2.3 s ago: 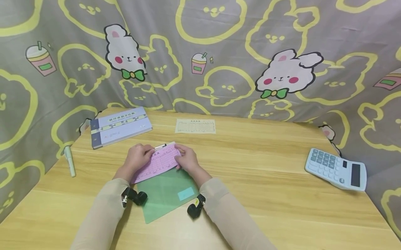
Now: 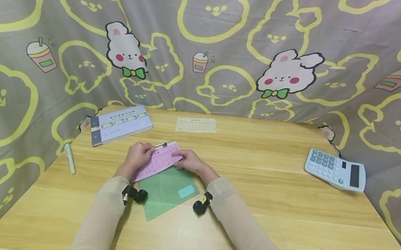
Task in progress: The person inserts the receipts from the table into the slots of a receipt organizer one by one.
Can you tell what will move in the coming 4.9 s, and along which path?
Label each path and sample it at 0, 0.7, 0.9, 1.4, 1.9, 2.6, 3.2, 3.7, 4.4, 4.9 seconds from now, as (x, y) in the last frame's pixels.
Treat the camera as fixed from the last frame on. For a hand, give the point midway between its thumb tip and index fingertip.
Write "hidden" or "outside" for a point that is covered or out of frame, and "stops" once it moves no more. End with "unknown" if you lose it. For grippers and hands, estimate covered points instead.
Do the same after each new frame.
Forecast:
right hand: (172, 161) (173, 160) (173, 160) (173, 160) (173, 160) (192, 140) (214, 127) (216, 126) (213, 129) (211, 129)

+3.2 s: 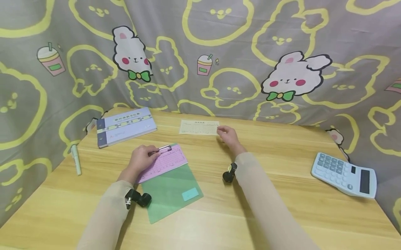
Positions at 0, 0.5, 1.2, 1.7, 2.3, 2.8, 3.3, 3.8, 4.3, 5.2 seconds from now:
pale yellow paper receipt: (199, 128) (199, 128) (199, 128) (199, 128) (199, 128) (200, 133) (204, 135) (204, 134) (206, 136) (209, 140)
right hand: (218, 129) (220, 128) (217, 132) (215, 131) (216, 132) (218, 137) (220, 135) (218, 138) (219, 136) (225, 136)

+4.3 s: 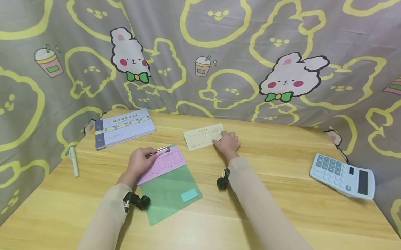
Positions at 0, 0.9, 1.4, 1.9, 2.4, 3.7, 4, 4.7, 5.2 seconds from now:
pale yellow paper receipt: (204, 137) (208, 141) (209, 140) (213, 137) (219, 140) (171, 149) (159, 163) (161, 169) (160, 172)
right hand: (218, 137) (224, 138) (230, 135) (230, 136) (235, 144) (193, 150) (182, 156) (181, 161) (182, 162)

